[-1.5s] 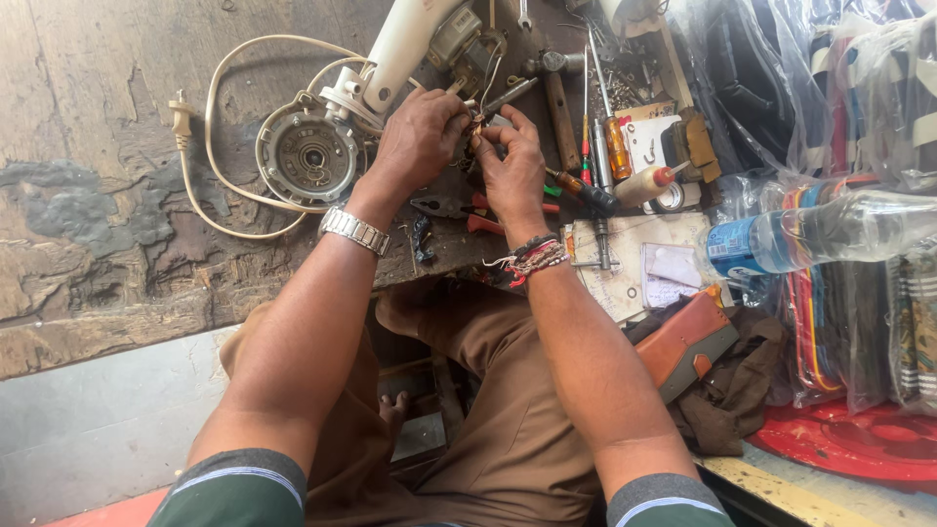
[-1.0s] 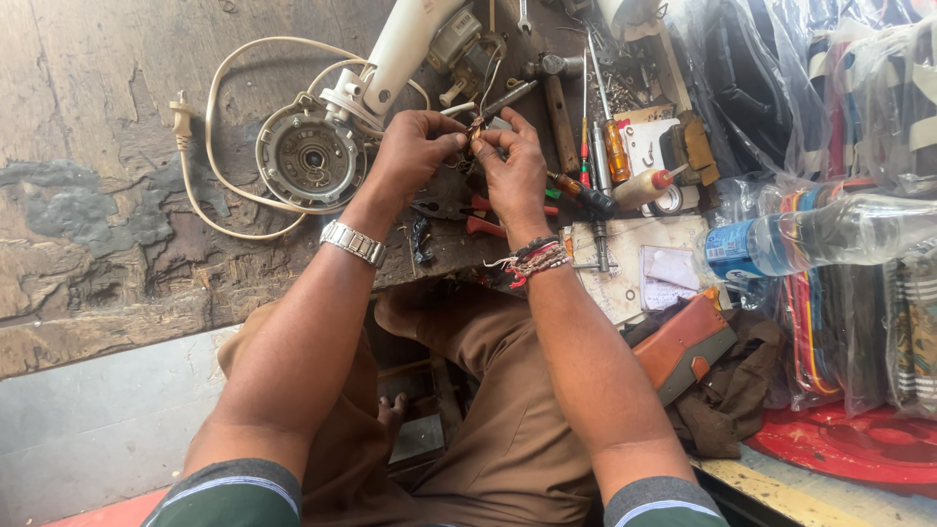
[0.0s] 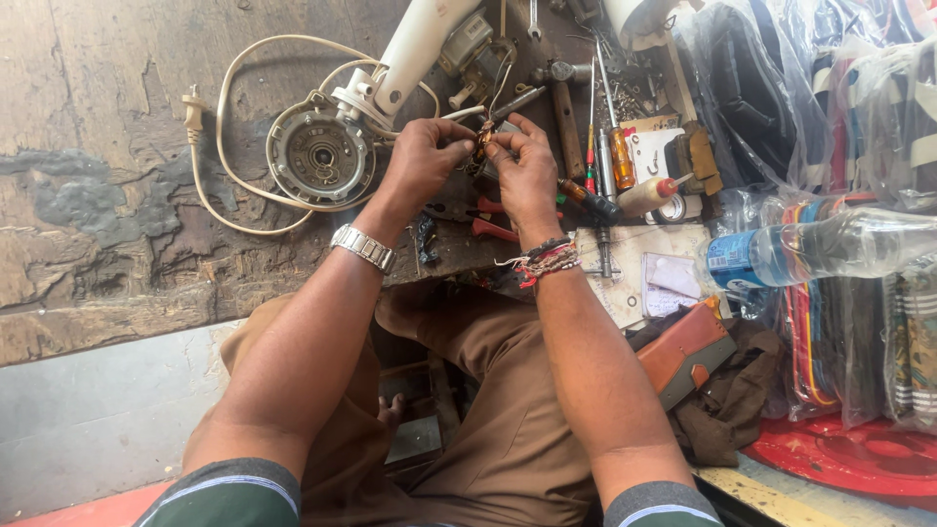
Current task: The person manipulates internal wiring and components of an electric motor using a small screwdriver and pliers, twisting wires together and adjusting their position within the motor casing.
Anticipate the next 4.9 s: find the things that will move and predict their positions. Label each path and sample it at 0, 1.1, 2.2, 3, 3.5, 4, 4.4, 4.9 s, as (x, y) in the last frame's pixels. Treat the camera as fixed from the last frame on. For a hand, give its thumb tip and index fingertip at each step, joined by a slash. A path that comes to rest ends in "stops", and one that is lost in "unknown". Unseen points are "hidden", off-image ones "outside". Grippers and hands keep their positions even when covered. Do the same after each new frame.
right hand: (488, 147)/(487, 140) (497, 142)/(494, 137) (491, 125)/(490, 120) (491, 128)/(490, 123) (482, 140)/(484, 121) (484, 130)/(484, 124) stops

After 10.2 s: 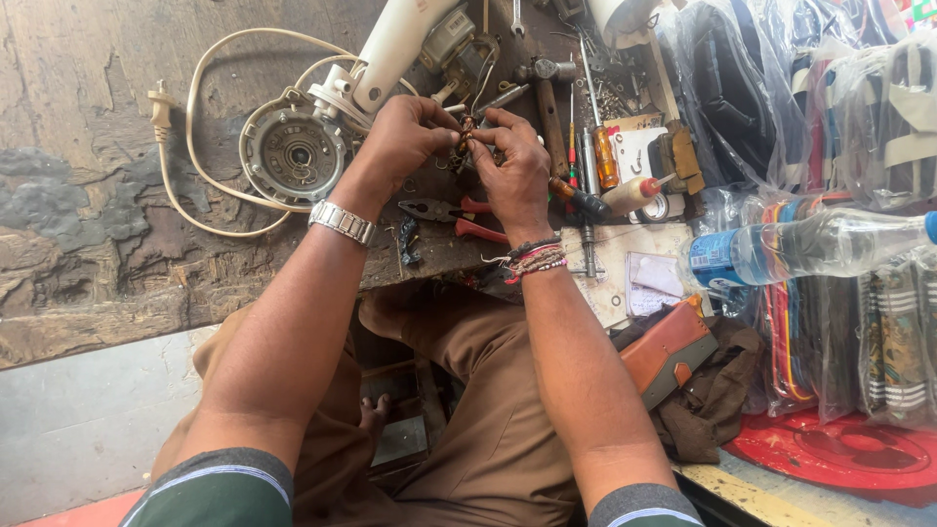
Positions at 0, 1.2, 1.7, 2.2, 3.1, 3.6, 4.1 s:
left hand: (458, 135)/(460, 132) (444, 134)/(451, 131) (441, 124)/(443, 116) (438, 133)/(436, 124) (458, 137)/(447, 124) (462, 129)/(461, 120) (459, 133)/(459, 123)

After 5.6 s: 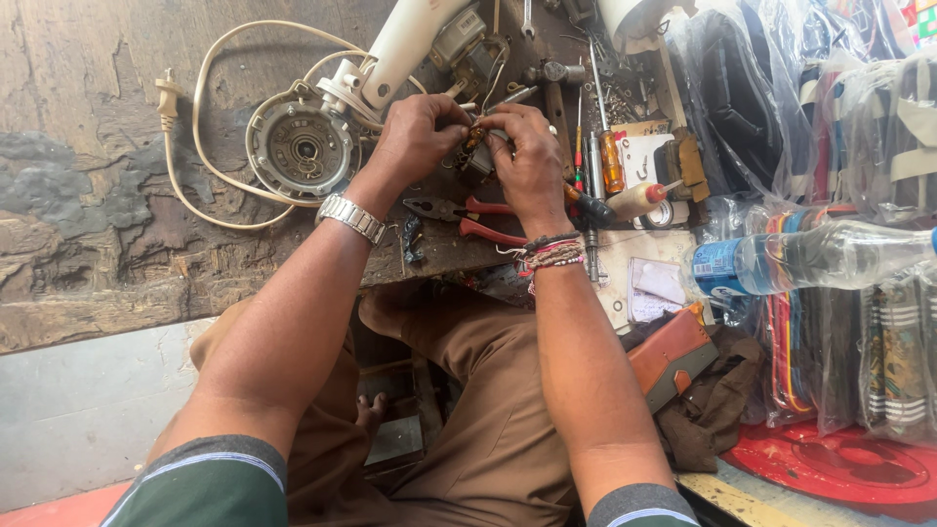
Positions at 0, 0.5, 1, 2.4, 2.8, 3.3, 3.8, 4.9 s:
left hand: (462, 130)/(464, 120) (463, 133)/(467, 123) (464, 130)/(466, 120) (471, 126)/(468, 118) (463, 121)/(464, 115) (470, 134)/(469, 121) (463, 128)/(461, 123) (485, 177)/(455, 143)

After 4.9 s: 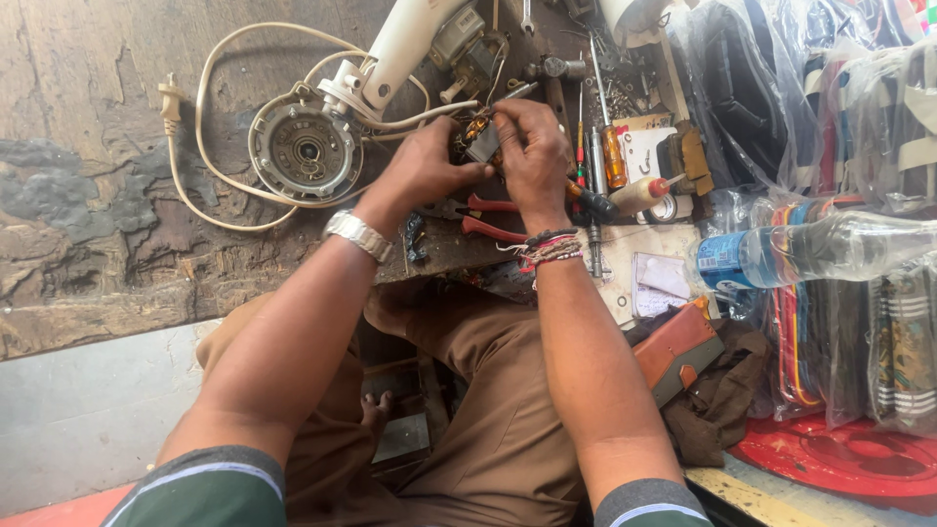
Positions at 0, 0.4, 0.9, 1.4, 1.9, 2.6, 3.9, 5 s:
motor stator with copper windings: (480, 138) (493, 135) (475, 129) (470, 126) stops
left hand: (485, 171)/(454, 137) (483, 180)/(484, 131) (442, 158)/(476, 125) (477, 163)/(470, 158) (468, 162)/(469, 161) (470, 164)/(473, 164) (468, 158)/(474, 158) (470, 154)/(478, 158)
right hand: (498, 113)/(499, 105) (525, 112)/(530, 102) (510, 181)/(512, 171) (493, 162)/(488, 173) (487, 162)/(484, 167) (484, 163)/(482, 163) (485, 161)/(487, 151) (483, 156)/(486, 150)

